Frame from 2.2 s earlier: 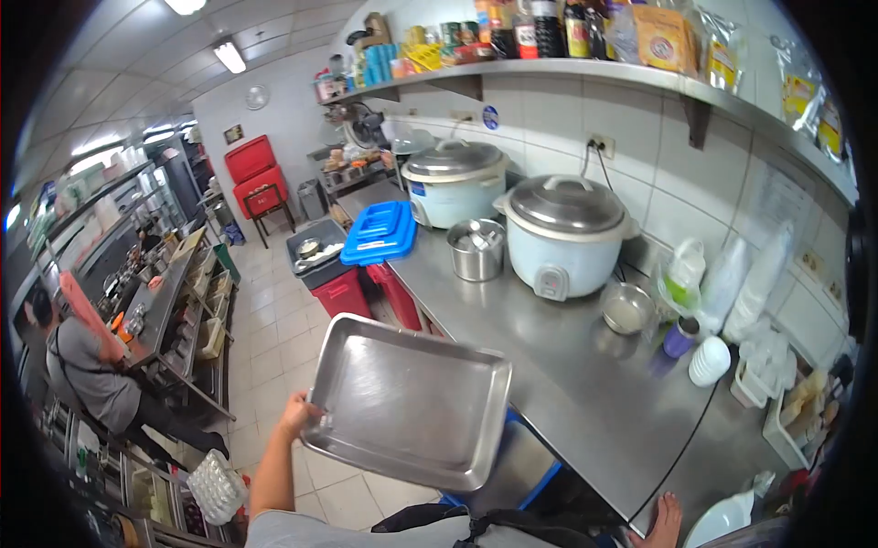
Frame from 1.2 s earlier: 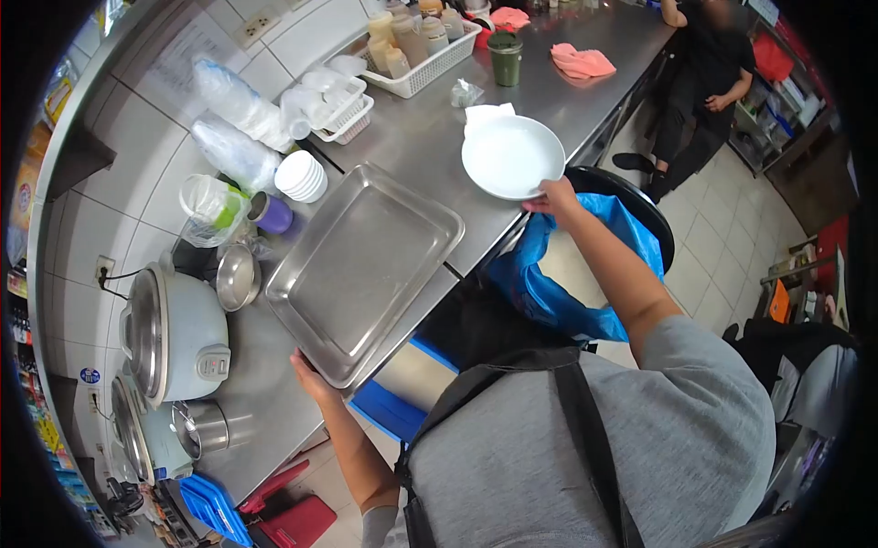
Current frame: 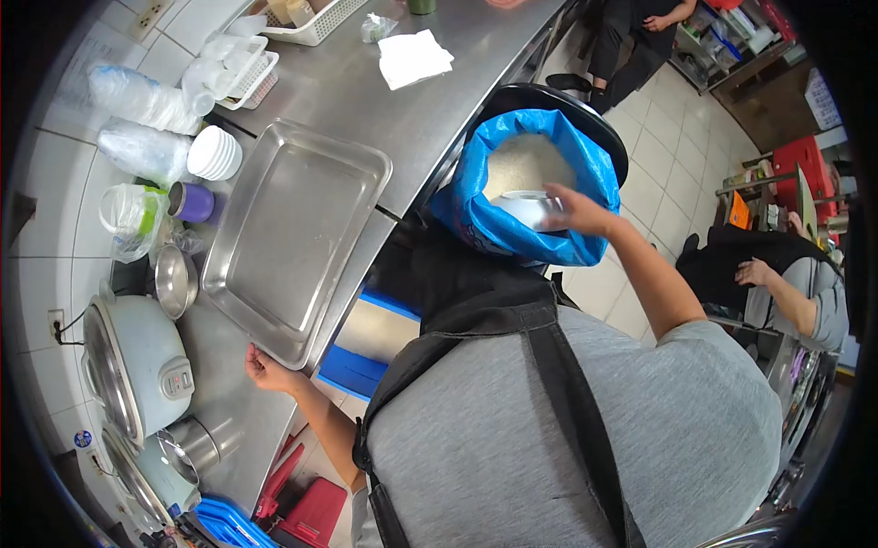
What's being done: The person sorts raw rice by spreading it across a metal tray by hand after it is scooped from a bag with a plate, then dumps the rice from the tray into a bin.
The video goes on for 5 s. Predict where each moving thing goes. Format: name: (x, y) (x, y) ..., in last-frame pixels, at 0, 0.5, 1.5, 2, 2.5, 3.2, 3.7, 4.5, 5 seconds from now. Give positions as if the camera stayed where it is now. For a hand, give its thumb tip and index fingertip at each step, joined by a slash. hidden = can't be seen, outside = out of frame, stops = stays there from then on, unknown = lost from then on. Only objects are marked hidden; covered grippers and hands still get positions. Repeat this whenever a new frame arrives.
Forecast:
white deep plate: (530, 211) (528, 211) (535, 217) (528, 205) (524, 193) (530, 187) (530, 195) (536, 193) (540, 190)
left hand: (256, 351)/(252, 344) (260, 347)/(257, 342) (265, 340)/(260, 335) stops
right hand: (550, 224)/(544, 186) (537, 197)/(546, 204) (521, 176)/(520, 172) (498, 231)/(482, 215) (551, 194)/(546, 180) (552, 198)/(554, 183) (552, 177)/(559, 184) (569, 178)/(563, 194) (583, 178)/(569, 187)

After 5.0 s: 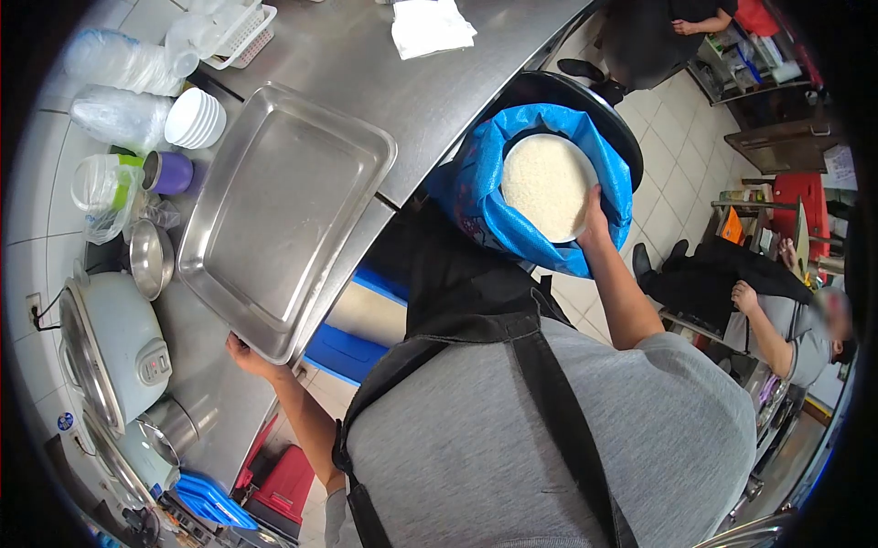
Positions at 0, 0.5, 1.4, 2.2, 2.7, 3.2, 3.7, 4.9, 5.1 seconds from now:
white deep plate: (549, 188) (558, 180) (356, 105) (185, 181) (214, 189) (207, 194) (177, 193) (281, 79) (339, 52)
left hand: (248, 324)/(240, 322) (251, 324)/(241, 322) (245, 334)/(239, 327) (242, 336)/(238, 332) (243, 338)/(238, 333) (196, 254)/(156, 228) (265, 256)/(241, 226) (296, 255)/(264, 232) (322, 304)/(280, 272)
right hand: (596, 183)/(577, 187) (609, 179)/(584, 178) (394, 39)/(383, 64) (176, 137)/(155, 128) (212, 142)/(187, 142) (197, 159)/(192, 148) (166, 163)/(160, 140) (316, 64)/(305, 62) (380, 39)/(371, 38)

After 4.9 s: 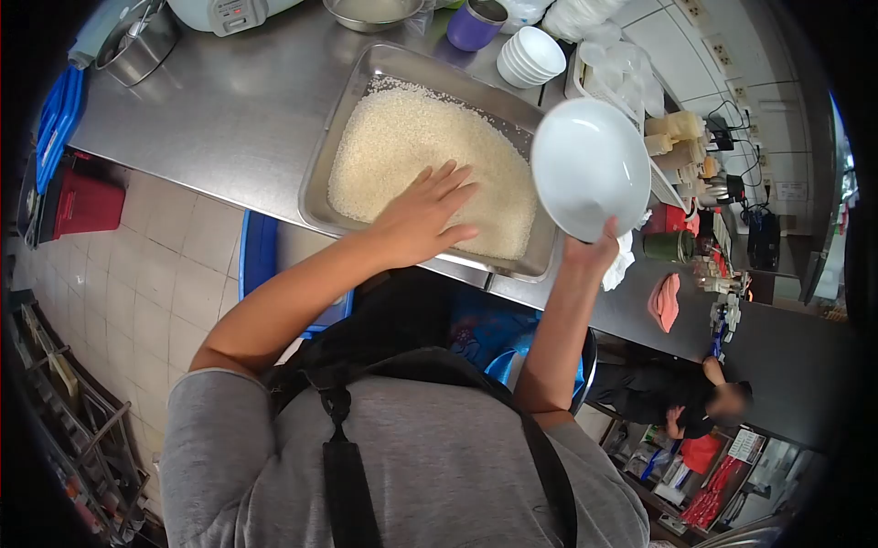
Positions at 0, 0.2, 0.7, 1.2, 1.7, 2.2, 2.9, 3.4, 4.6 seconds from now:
rectangular metal tray: (434, 162) (434, 166) (423, 168) (409, 167) stops
white deep plate: (590, 169) (603, 206) (594, 211) (585, 208) stops
left hand: (475, 236)/(478, 186) (413, 263)/(435, 206) (389, 258)/(411, 205) (448, 226)/(477, 192) (471, 178)/(488, 152) (396, 167)/(394, 121) (418, 217)/(437, 202) (359, 224)/(350, 163) (409, 161)/(421, 134)
right hand: (614, 214)/(609, 195) (624, 248)/(617, 233) (613, 242)/(606, 233) (504, 294)/(523, 250) (499, 290)/(521, 245) (497, 292)/(521, 246) (493, 291)/(518, 248) (498, 292)/(520, 247) (500, 294)/(521, 247)

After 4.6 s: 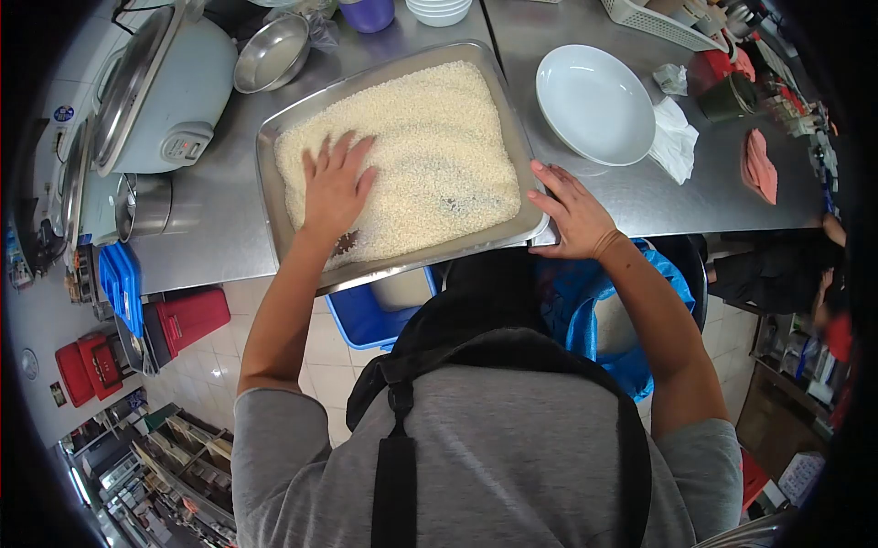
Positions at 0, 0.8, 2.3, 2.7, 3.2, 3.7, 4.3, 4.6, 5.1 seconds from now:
rectangular metal tray: (398, 164) (398, 164) (338, 370) (342, 325) (334, 312) (318, 329) (333, 343) (281, 375) (258, 281)
left hand: (373, 171)/(369, 140) (348, 227)/(348, 200) (324, 441)/(321, 436) (318, 379)/(309, 368) (311, 356)/(295, 340) (299, 400)/(282, 380) (303, 408)/(291, 393) (249, 440)/(235, 425) (231, 385)/(227, 370)
right hand: (539, 248)/(527, 192) (536, 248)/(526, 192) (535, 242)/(515, 192) (535, 245)/(514, 195) (536, 245)/(517, 191) (536, 243)/(516, 192) (535, 244)/(514, 194) (535, 246)/(516, 194) (591, 154)/(572, 153)

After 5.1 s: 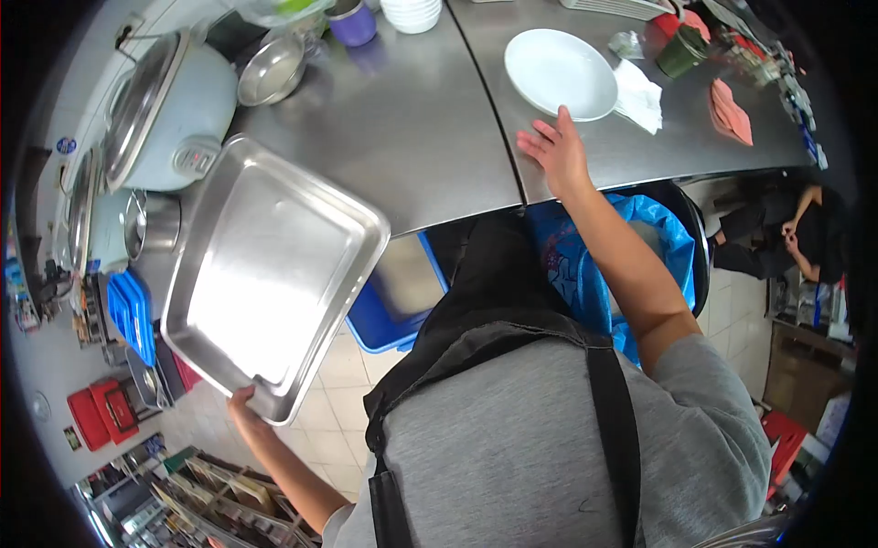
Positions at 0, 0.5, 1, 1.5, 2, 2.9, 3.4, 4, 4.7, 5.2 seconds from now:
rectangular metal tray: (272, 278) (401, 168) (414, 158) stops
white deep plate: (561, 74) (597, 120) (659, 286) (608, 294) (605, 290) (624, 277) (630, 274) (651, 275) (582, 123) (488, 95)
left hand: (248, 388)/(243, 375) (301, 227)/(294, 210) (297, 195)/(291, 186) (297, 197)/(293, 190) (300, 198)/(302, 192) (302, 200)/(307, 199) (299, 203)/(304, 200) (299, 204)/(300, 197) (287, 192)/(299, 187) (258, 202)/(261, 192)
right hand: (562, 109)/(549, 117) (631, 163)/(625, 151) (682, 298)/(691, 271) (608, 296)/(612, 302) (612, 285)/(611, 293) (659, 304)/(637, 295) (666, 299)/(647, 292) (691, 305)/(673, 290) (652, 119)/(625, 120) (533, 53)/(529, 70)

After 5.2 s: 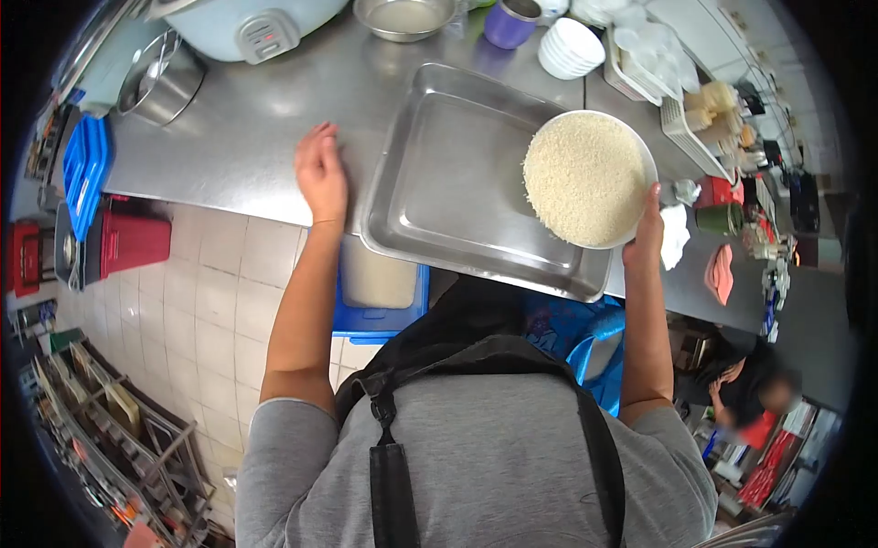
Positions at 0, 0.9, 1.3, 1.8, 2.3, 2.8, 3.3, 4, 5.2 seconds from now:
white deep plate: (590, 179) (603, 137) (612, 148) (602, 158) (619, 131) (604, 130) (674, 205) (617, 256) (615, 259)
left hand: (327, 137)/(332, 127) (362, 147)/(366, 134) (432, 133)/(449, 101) (553, 156)/(594, 100) (574, 218)/(580, 182) (597, 242)/(613, 205) (476, 241)/(476, 191) (418, 242)/(411, 176) (403, 234)/(402, 166)
right hand: (656, 185)/(634, 184) (673, 158)/(680, 134) (682, 171)/(674, 152) (685, 177)/(671, 149) (698, 176)/(696, 150) (684, 173)/(683, 150) (708, 246)/(702, 227) (653, 285)/(659, 277) (642, 198)/(640, 197)

